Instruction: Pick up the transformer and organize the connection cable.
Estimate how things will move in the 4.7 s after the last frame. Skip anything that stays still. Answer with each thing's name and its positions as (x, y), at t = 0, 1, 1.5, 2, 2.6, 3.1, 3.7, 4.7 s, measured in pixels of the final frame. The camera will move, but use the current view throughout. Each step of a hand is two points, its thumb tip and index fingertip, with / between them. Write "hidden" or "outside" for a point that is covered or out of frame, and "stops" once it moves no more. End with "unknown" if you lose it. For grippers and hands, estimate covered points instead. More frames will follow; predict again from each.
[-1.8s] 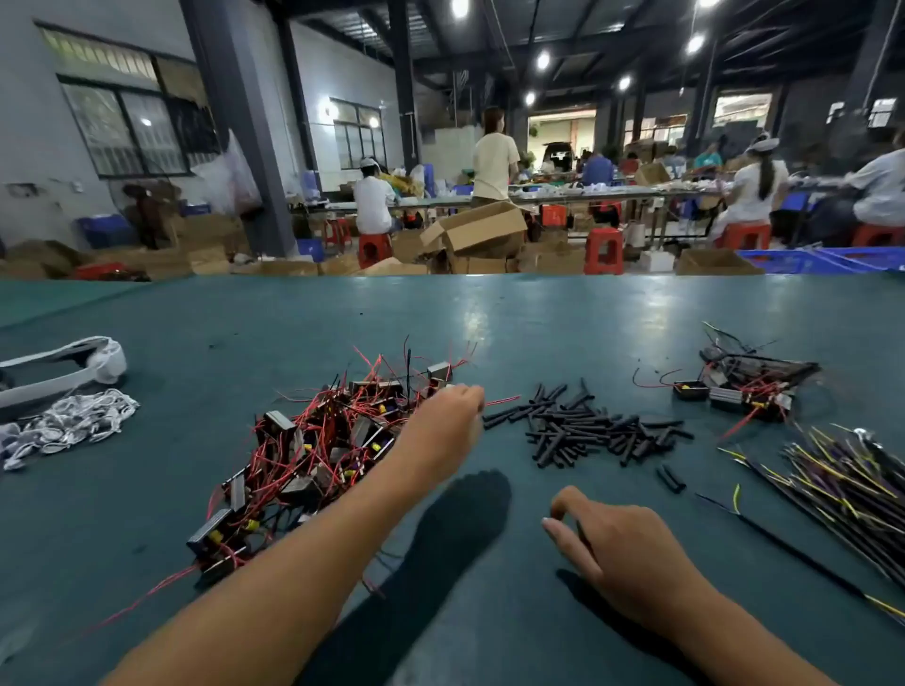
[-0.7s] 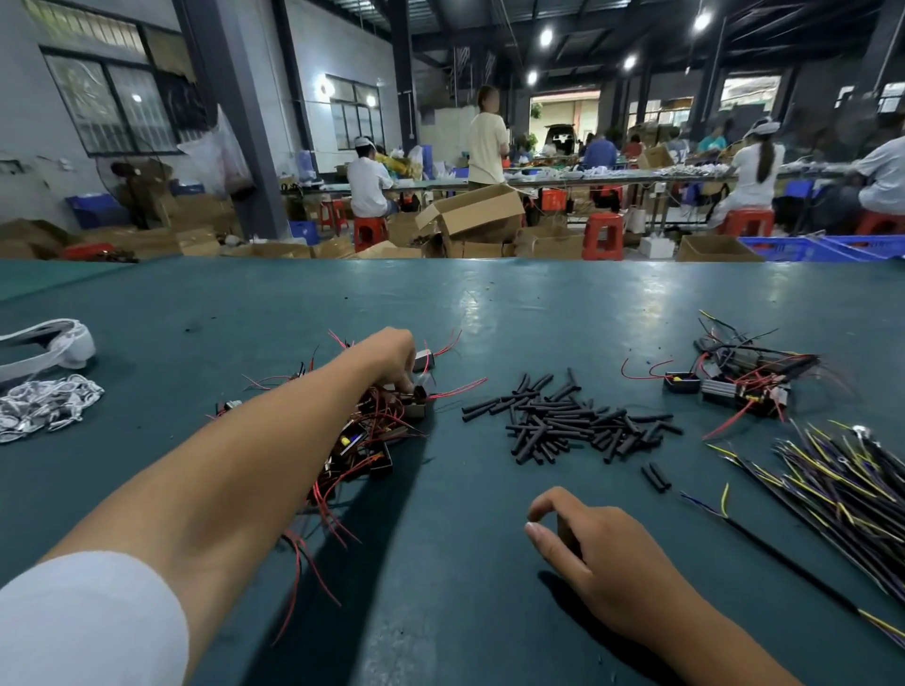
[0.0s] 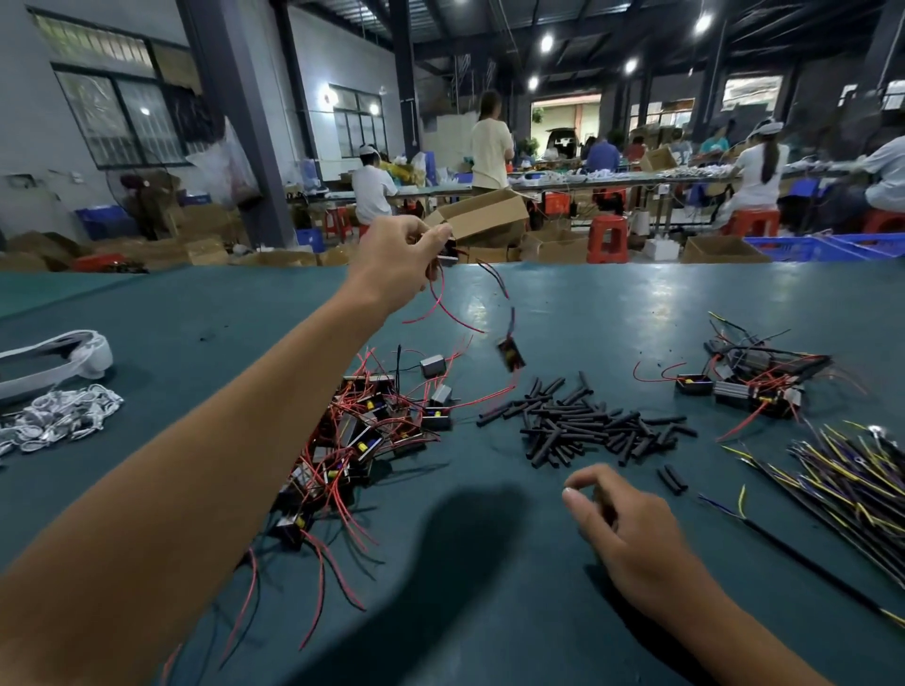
small black transformer with red wires: (447, 255) (491, 518) (504, 545) stops
small black transformer with red wires: (511, 354) (573, 559) (605, 552) stops
left hand: (445, 223)/(438, 254) (506, 504)/(493, 519) (530, 489)/(523, 486) (547, 488)/(540, 490) (551, 486)/(549, 490) (551, 491)/(551, 488) (550, 483)/(548, 481) (525, 482)/(526, 487)
right hand: (565, 492)/(566, 496) (584, 579)/(584, 550) (595, 516)/(593, 488) (578, 496)/(580, 503) (579, 490)/(589, 507) (578, 500)/(585, 488) (586, 500)/(583, 502) (598, 547)/(595, 540)

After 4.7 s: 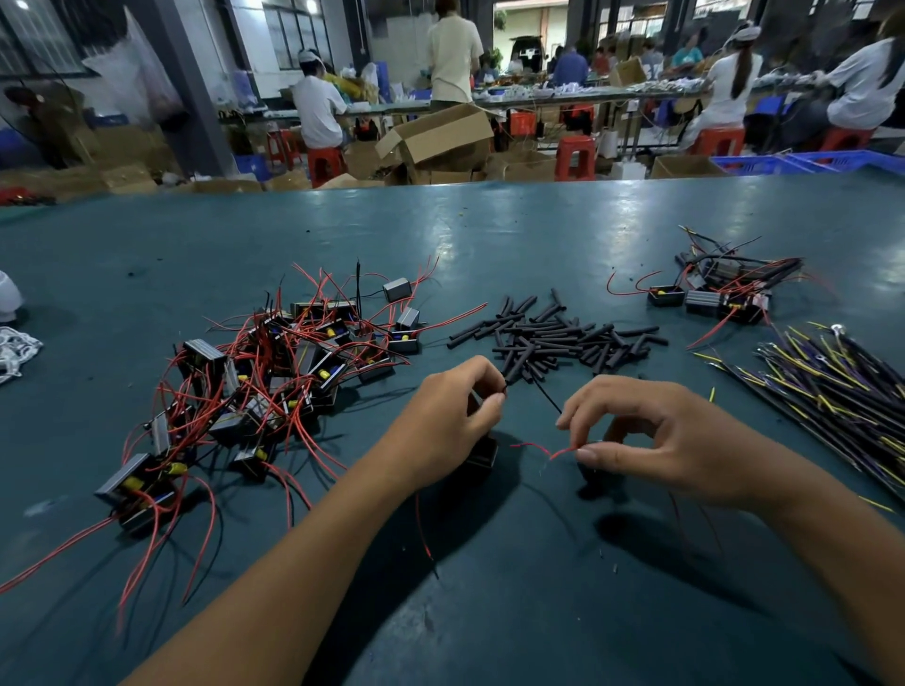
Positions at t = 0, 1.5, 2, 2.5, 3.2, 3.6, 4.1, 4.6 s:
short black sleeve tube: hidden hidden (604, 345) (572, 378) (609, 342) (606, 346) (603, 352) (586, 369)
left hand: (500, 396)/(502, 401) (522, 406)/(511, 400) (534, 405)/(545, 385) (551, 394)/(549, 398) (558, 396)/(553, 404) (559, 395)/(555, 403) (559, 395)/(555, 402) (520, 402)/(522, 377)
right hand: (577, 451)/(575, 444) (526, 353)/(518, 343) (591, 358)/(594, 368) (564, 395)/(565, 398) (596, 353)/(596, 339) (595, 360)/(596, 344) (591, 364)/(594, 349) (569, 375)/(575, 371)

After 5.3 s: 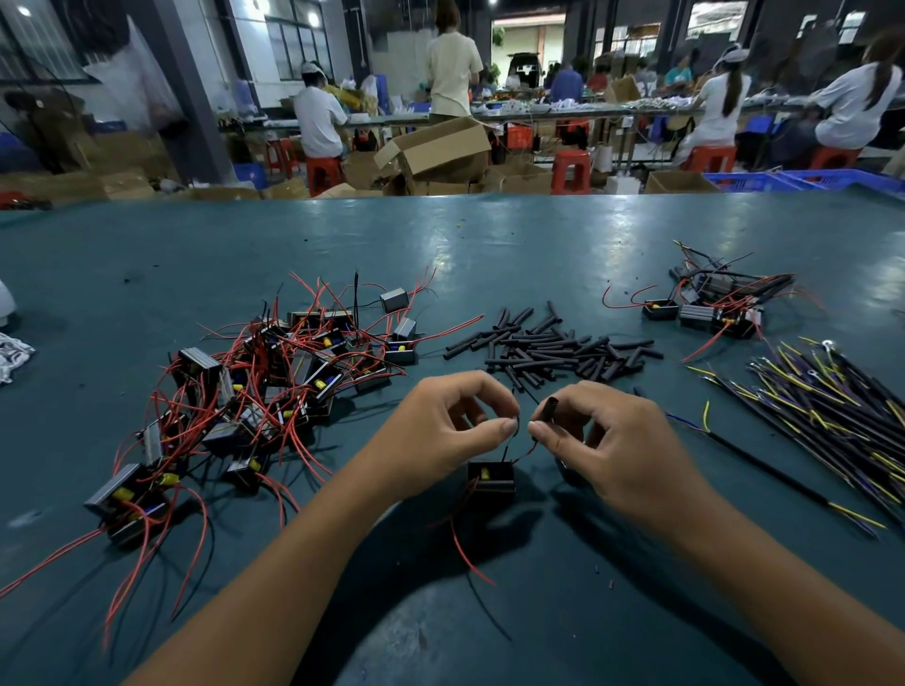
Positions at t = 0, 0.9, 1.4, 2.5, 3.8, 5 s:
small black transformer with red wires: (491, 480) (491, 480) (513, 484) stops
short black sleeve tube: (547, 412) (540, 434) (546, 443) (536, 443) stops
short black sleeve tube: hidden hidden hidden hidden (594, 350) (555, 389)
left hand: (516, 424)/(514, 417) (540, 429)/(527, 427) (538, 440)/(534, 437) (499, 398)/(504, 388) (542, 388)/(568, 401) (516, 433)/(536, 412)
right hand: (531, 426)/(543, 430) (538, 466)/(550, 470) (546, 470)/(556, 472) (551, 358)/(549, 348) (583, 360)/(589, 357) (549, 405)/(547, 399)

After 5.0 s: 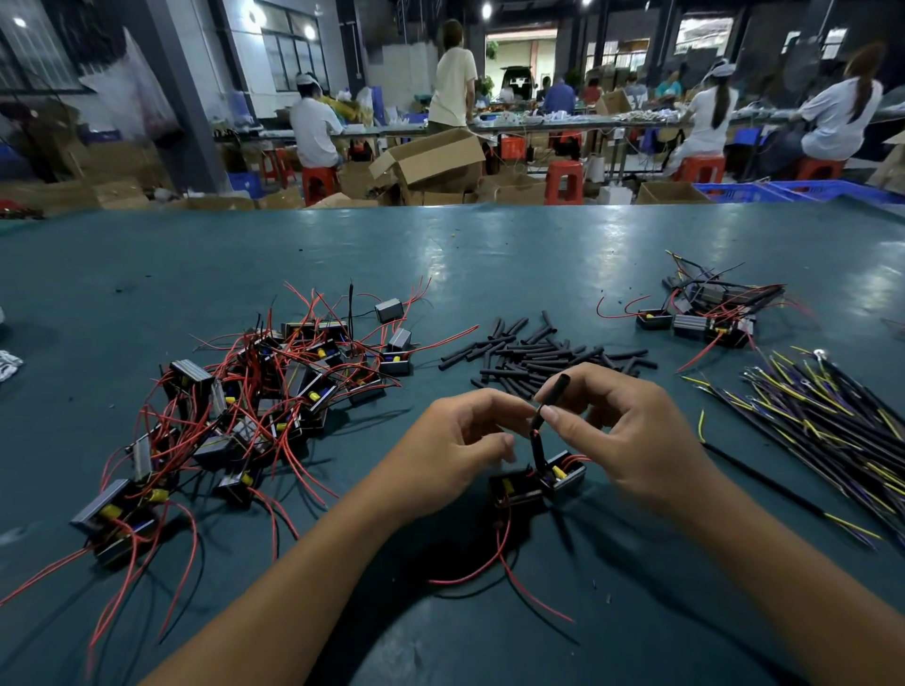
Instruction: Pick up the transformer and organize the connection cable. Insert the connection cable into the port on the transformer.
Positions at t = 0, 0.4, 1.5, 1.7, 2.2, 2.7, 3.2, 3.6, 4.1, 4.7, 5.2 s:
small black transformer with red wires: (515, 489) (518, 493) (514, 500) (514, 500) (512, 495) (509, 498) (514, 494) (520, 492) (527, 472) (540, 467) (540, 467)
short black sleeve tube: (539, 453) (539, 453) hidden hidden (534, 475) (533, 473) (535, 473) (558, 439) stops
short black sleeve tube: (552, 397) (543, 405) (530, 433) (530, 435) (533, 438) (528, 430) (527, 424) (559, 419) stops
black cable with yellow and blue leads: hidden hidden hidden hidden hidden hidden hidden hidden hidden (775, 401) (614, 459)
left hand: (513, 441)/(533, 420) (537, 495)/(535, 475) (523, 438)/(526, 435) (533, 429)/(525, 428) (530, 439)/(525, 434) (531, 440)/(519, 434) (530, 441)/(521, 438) (528, 509)/(528, 447) (517, 478)/(540, 443) (486, 390)/(495, 384) (524, 396)/(527, 406)
right hand: (546, 413)/(543, 407) (538, 412)/(531, 408) (523, 453)/(547, 451) (528, 458)/(539, 450) (546, 474)/(542, 471) (542, 469)/(540, 466) (536, 458)/(541, 458) (787, 399)/(834, 366) (831, 402)/(833, 392) (757, 292)/(753, 301) (621, 370)/(605, 374)

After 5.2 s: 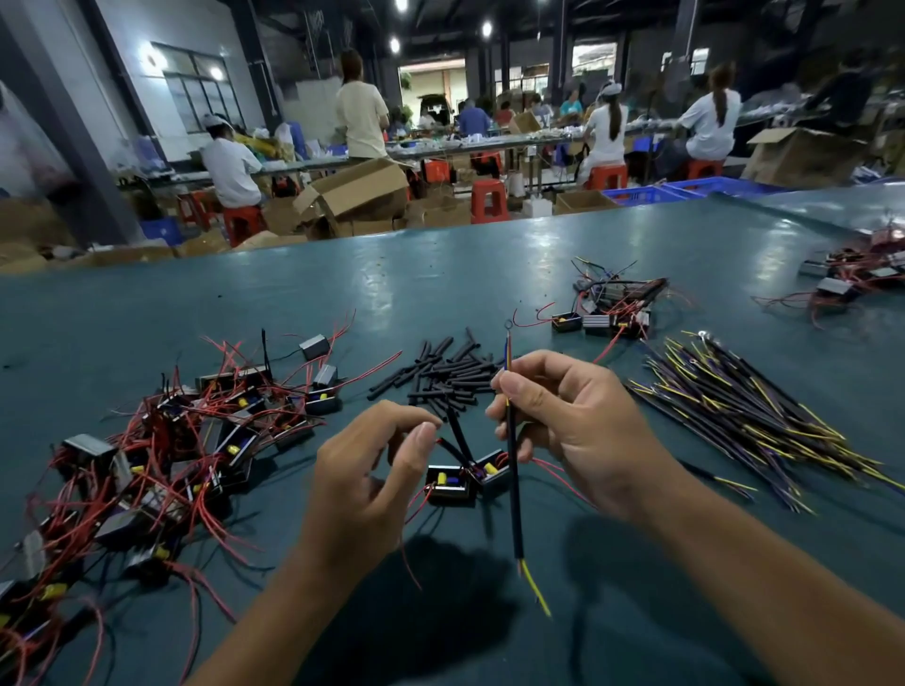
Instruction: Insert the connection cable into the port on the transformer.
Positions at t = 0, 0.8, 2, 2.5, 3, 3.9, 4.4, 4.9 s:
black cable with yellow and blue leads: (513, 464) (525, 442) (539, 447) (556, 466) (555, 471) (556, 483) (537, 470) (529, 469)
left hand: (423, 419)/(434, 427) (518, 571)/(504, 533) (479, 473)/(486, 479) (477, 459)/(492, 495) (473, 456)/(472, 479) (476, 457)/(477, 466) (477, 458)/(474, 491) (483, 470)/(490, 484)
right hand: (507, 381)/(499, 386) (537, 373)/(533, 384) (498, 450)/(507, 465) (510, 431)/(487, 443) (506, 453)/(491, 467) (498, 455)/(490, 476) (489, 436)/(497, 466) (488, 473)/(493, 471)

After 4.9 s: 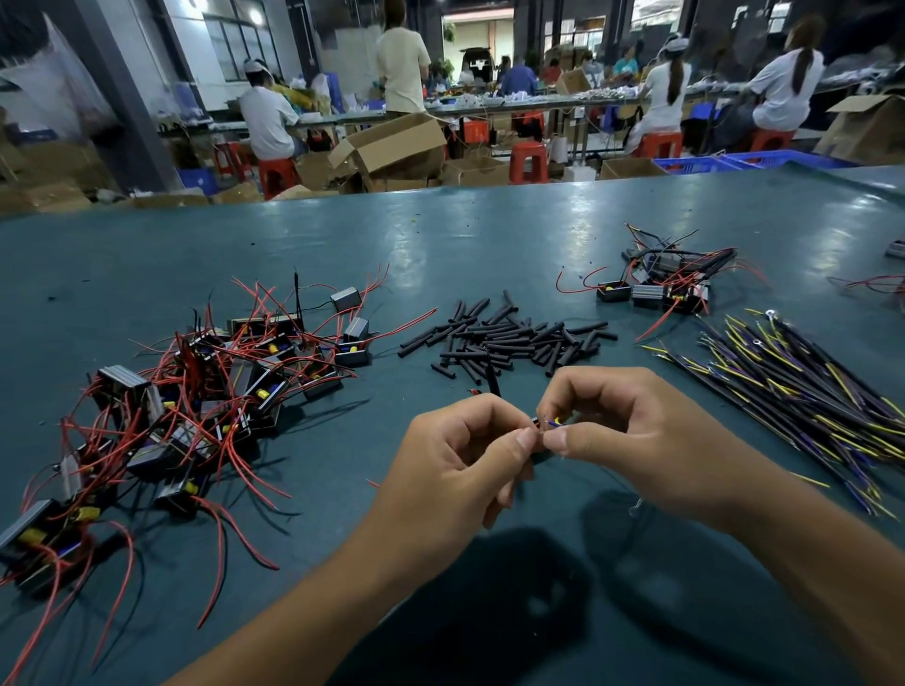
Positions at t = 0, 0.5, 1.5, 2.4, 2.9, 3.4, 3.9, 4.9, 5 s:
black cable with yellow and blue leads: (587, 438) (584, 436) (596, 434) (600, 432) (641, 464) (604, 430) (592, 430) stops
left hand: (534, 434)/(538, 451) (532, 437)/(539, 446) (537, 434)/(544, 450) (534, 453)/(548, 464) (541, 436)/(543, 418) (538, 431)/(538, 446) (535, 443)/(543, 466) (522, 418)/(522, 427) (525, 424)/(526, 440)
right hand: (543, 438)/(544, 437) (550, 437)/(556, 443) (549, 438)/(555, 438) (544, 450)/(554, 451) (555, 441)/(563, 447) (553, 441)/(558, 447) (546, 426)/(546, 442) (541, 391)/(542, 422) (541, 397)/(538, 419)

